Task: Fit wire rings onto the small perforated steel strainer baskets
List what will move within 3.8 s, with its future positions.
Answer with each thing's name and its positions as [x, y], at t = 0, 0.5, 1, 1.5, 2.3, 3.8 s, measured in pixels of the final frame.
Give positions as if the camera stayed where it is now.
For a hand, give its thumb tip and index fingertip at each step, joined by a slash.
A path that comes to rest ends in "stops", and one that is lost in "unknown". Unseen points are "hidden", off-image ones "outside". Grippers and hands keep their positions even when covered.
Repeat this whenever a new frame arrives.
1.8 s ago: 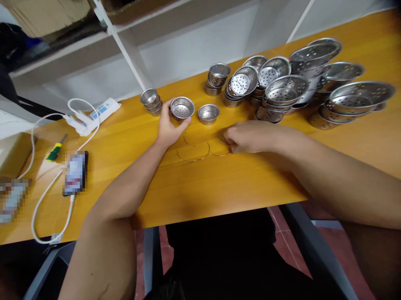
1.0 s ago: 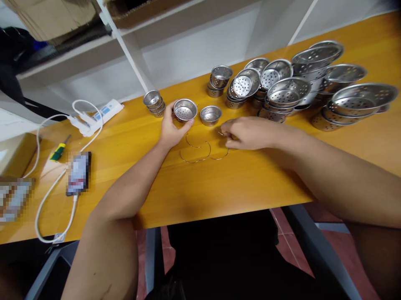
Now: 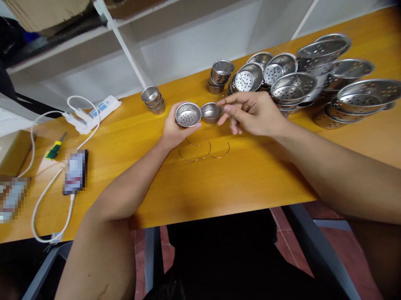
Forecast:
small perforated steel basket: [188, 115] [188, 117] [185, 116] [184, 112] [187, 114] [180, 110]
thin curved wire ring: [214, 108] [202, 121] [180, 95] [185, 100] [187, 104] [178, 101]
left hand: [198, 129]/[187, 104] [201, 129]/[185, 104] [198, 126]/[180, 104] [195, 123]/[182, 98] [199, 131]/[187, 101] [193, 119]/[182, 98]
right hand: [217, 108]/[211, 109] [204, 121]/[203, 124] [177, 95]/[183, 97] [183, 102]/[186, 103] [182, 110]/[184, 106] [179, 114]/[187, 104]

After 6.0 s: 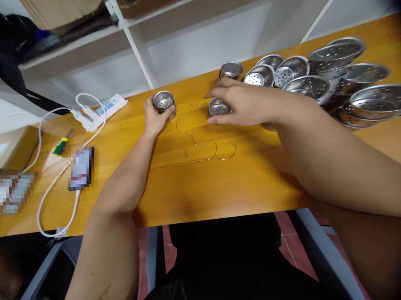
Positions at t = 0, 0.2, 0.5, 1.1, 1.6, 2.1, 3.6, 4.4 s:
small perforated steel basket: [163, 102] [162, 103] [160, 104] [160, 105] [159, 103] [184, 111] [192, 116] [191, 118]
thin curved wire ring: [214, 154] [214, 154] [214, 154] [199, 142] [196, 137] [197, 88] [194, 103] [192, 109]
right hand: [209, 124]/[204, 104] [219, 145]/[210, 136] [221, 151]/[219, 156] [210, 146]/[206, 148] [210, 142]/[208, 141] [194, 93]/[200, 98] [195, 106]/[194, 106] [197, 125]/[201, 121]

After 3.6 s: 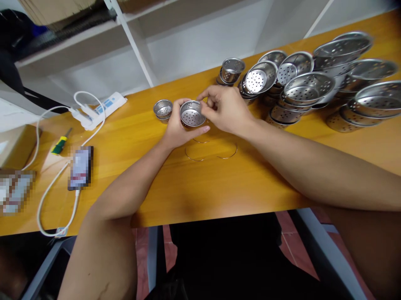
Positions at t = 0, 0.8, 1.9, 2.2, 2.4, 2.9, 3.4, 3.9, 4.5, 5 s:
thin curved wire ring: [194, 101] [193, 106] [193, 107] [193, 107] [193, 108] [193, 110] [187, 103] hidden hidden hidden
left hand: [209, 129]/[191, 102] [198, 130]/[197, 109] [198, 132]/[194, 107] [199, 134]/[196, 108] [200, 134]/[197, 108] [201, 135]/[198, 110] [199, 122]/[191, 100] [202, 128]/[195, 104] [204, 133]/[195, 99] [182, 112]/[160, 94]
right hand: [196, 104]/[194, 104] [197, 123]/[202, 119] [191, 127]/[200, 119] [194, 128]/[201, 122] [195, 128]/[201, 123] [196, 127]/[202, 124] [187, 120]/[192, 112] [189, 126]/[193, 116] [190, 121]/[196, 120] [203, 114]/[203, 110]

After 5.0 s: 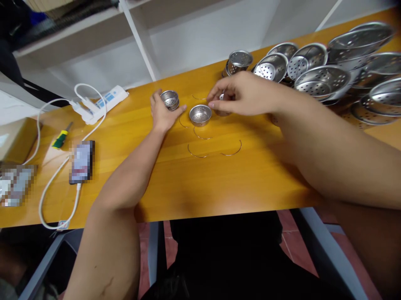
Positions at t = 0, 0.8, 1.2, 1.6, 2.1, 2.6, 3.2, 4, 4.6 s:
small perforated steel basket: [169, 100] [168, 98] [160, 96] [163, 97] [167, 98] [164, 97] [163, 98] [175, 100] [188, 102]
thin curved wire ring: [199, 137] [199, 137] [201, 137] [201, 131] [196, 123] [196, 100] [196, 93] [201, 80] [198, 84]
left hand: [185, 107]/[163, 88] [181, 103]/[165, 92] [173, 101]/[157, 91] [178, 95]/[161, 92] [181, 100]/[165, 92] stops
right hand: [207, 109]/[207, 105] [218, 140]/[215, 142] [213, 141]/[211, 142] [212, 139]/[211, 140] [199, 127]/[199, 132] [198, 112]/[196, 112] [197, 99]/[196, 95] [197, 91]/[204, 91] [196, 95]/[202, 94]

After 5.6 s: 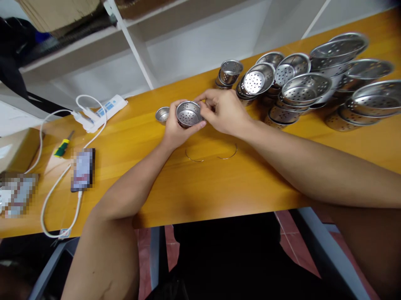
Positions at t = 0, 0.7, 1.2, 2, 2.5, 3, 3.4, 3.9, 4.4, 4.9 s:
small perforated steel basket: [189, 114] [191, 115] [188, 116] [189, 116] [187, 114] [183, 111] [188, 107] [195, 101] [195, 106] [195, 110]
left hand: [204, 127]/[186, 101] [206, 130]/[189, 103] [199, 128]/[191, 105] [202, 129]/[192, 105] [201, 125]/[189, 100] [198, 118]/[181, 94] [198, 124]/[179, 92] [200, 131]/[188, 108] [193, 126]/[184, 107] [175, 107]/[165, 96]
right hand: [190, 109]/[193, 108] [190, 111]/[191, 110] [192, 125]/[198, 117] [184, 124]/[200, 116] [185, 124]/[193, 112] [188, 122]/[186, 115] [189, 121]/[186, 111] [191, 111]/[190, 100] unknown

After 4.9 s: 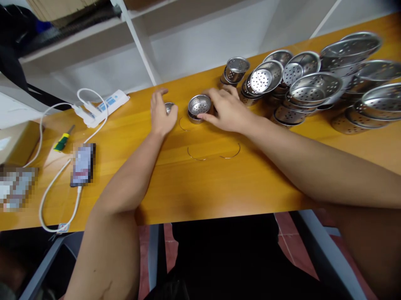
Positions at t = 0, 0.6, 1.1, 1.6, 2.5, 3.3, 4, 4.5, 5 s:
small perforated steel basket: [169, 108] [168, 103] [180, 106] [170, 101] [176, 101] [212, 121] [214, 121] [201, 114] [180, 107]
thin curved wire ring: [235, 155] [235, 155] [233, 158] [237, 140] [218, 120] [219, 107] [216, 109] [205, 103] [183, 95]
left hand: [178, 104]/[168, 92] [181, 105]/[162, 91] [185, 103]/[184, 99] [173, 95]/[169, 96] [187, 111]/[170, 91] [218, 142]/[210, 108] [224, 148]/[214, 107] [214, 133]/[203, 103] [187, 120]/[182, 97]
right hand: [196, 115]/[197, 96] [210, 116]/[211, 112] [244, 157]/[245, 162] [248, 144]/[246, 145] [220, 126]/[220, 126] [222, 116]/[215, 113] [221, 119]/[211, 112] [206, 125]/[203, 120] [183, 118]/[190, 110]

